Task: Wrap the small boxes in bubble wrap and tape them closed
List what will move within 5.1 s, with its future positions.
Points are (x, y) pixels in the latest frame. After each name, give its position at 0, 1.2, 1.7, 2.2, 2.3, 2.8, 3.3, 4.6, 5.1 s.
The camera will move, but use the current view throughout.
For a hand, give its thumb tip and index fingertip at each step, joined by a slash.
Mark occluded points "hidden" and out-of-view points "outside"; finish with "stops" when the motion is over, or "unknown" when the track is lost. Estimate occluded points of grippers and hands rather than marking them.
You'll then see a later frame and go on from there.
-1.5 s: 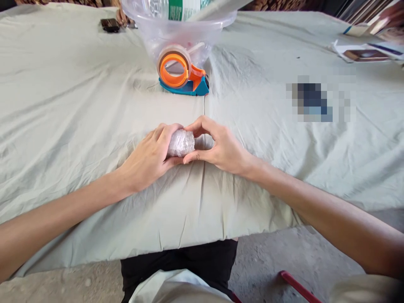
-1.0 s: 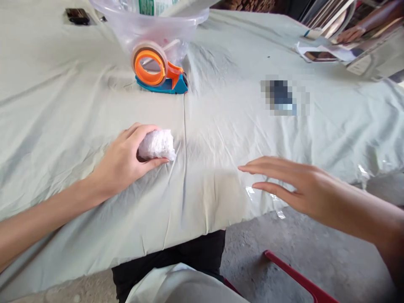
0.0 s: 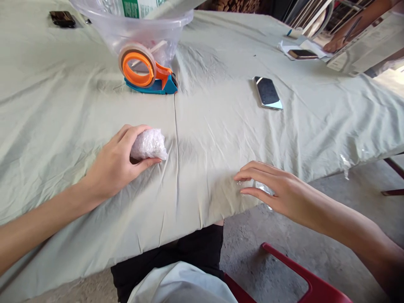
bubble wrap sheet: (149, 145) (150, 143) (145, 142) (141, 141) (144, 141) (147, 140) (148, 143) (144, 140) (143, 132)
strip of clear tape: (241, 184) (229, 154) (140, 121) (146, 123) (146, 124) (146, 129) (147, 130) hidden hidden
left hand: (161, 153)/(153, 131) (158, 155)/(151, 131) (155, 149)/(152, 136) (155, 152)/(144, 116) (154, 152)/(148, 131) (152, 150)/(144, 148) (153, 153)/(146, 143) (155, 153)/(148, 127) (124, 137)/(122, 96)
right hand: (239, 188)/(234, 185) (216, 158)/(221, 146) (131, 132)/(130, 115) (144, 126)/(130, 109) (144, 126)/(128, 107) (141, 121)/(135, 108) (143, 121)/(144, 115) (141, 132)/(147, 128) (199, 59)/(169, 89)

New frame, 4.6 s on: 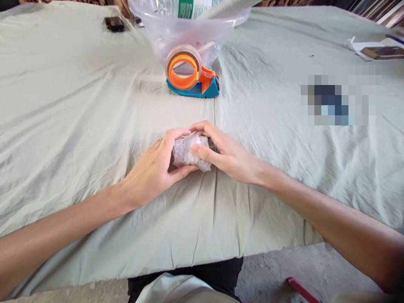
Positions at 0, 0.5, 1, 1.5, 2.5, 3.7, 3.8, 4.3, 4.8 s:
bubble wrap sheet: (191, 151) (193, 144) (193, 144) (193, 144) (196, 145) (199, 147) (200, 148) (200, 151) (201, 151)
small gold box: hidden hidden (197, 153) hidden hidden hidden hidden (197, 142) (198, 144)
left hand: (193, 164)/(190, 136) (175, 149)/(177, 103) (188, 183)/(194, 128) (188, 168)/(187, 138) (185, 156)/(190, 124) (191, 144)/(190, 119) (191, 146)/(193, 120) (198, 152)/(203, 122) (200, 145)/(192, 128)
right hand: (187, 143)/(186, 136) (274, 65)/(218, 96) (248, 82)/(217, 99) (215, 195)/(197, 167) (190, 155)/(189, 131) (195, 151)/(196, 139) (197, 150)/(197, 140) (201, 149)/(205, 141) (200, 152)/(206, 154)

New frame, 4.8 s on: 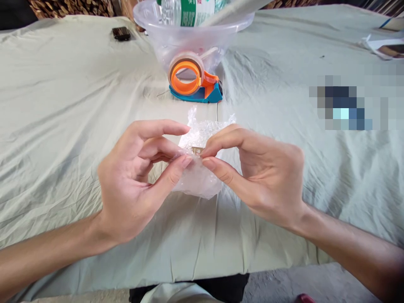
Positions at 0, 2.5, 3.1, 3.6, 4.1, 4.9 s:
bubble wrap sheet: (199, 162) (196, 166) (190, 173) (197, 168) (199, 161) (202, 162)
left hand: (198, 156)/(190, 139) (189, 154)/(184, 144) (186, 159)/(182, 148) (187, 159)/(183, 149) (188, 155)/(183, 139) (195, 160)/(189, 135)

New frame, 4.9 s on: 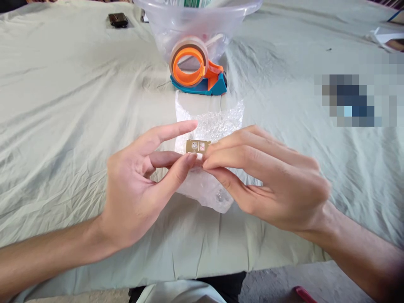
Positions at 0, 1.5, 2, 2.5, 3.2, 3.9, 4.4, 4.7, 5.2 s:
bubble wrap sheet: (207, 156) (208, 152) (204, 152) (197, 153) (226, 184) stops
orange and blue tape dispenser: (197, 69) (197, 69) (197, 69) (197, 69) (197, 69) (194, 75) (191, 83) stops
left hand: (202, 153)/(195, 125) (183, 139)/(191, 136) (188, 139)/(188, 137) (191, 143)/(186, 141) unknown

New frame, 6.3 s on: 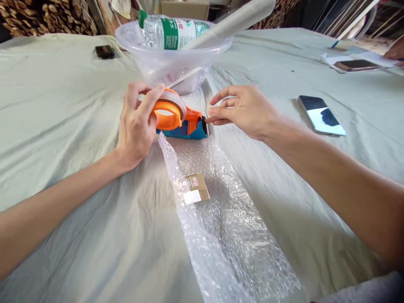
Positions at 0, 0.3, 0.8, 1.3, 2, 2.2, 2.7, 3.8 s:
left hand: (156, 109)/(168, 85) (155, 113)/(172, 85) (166, 113)/(149, 107) (156, 117)/(165, 94) (155, 122)/(168, 95) (158, 113)/(171, 93) (144, 116)/(165, 90) (159, 123)/(162, 96)
right hand: (203, 111)/(211, 105) (205, 113)/(214, 107) (208, 119)/(216, 114) (210, 120)/(219, 110) (219, 117)/(226, 113) (221, 114)/(228, 110) (227, 111)/(234, 106) (200, 122)/(207, 130)

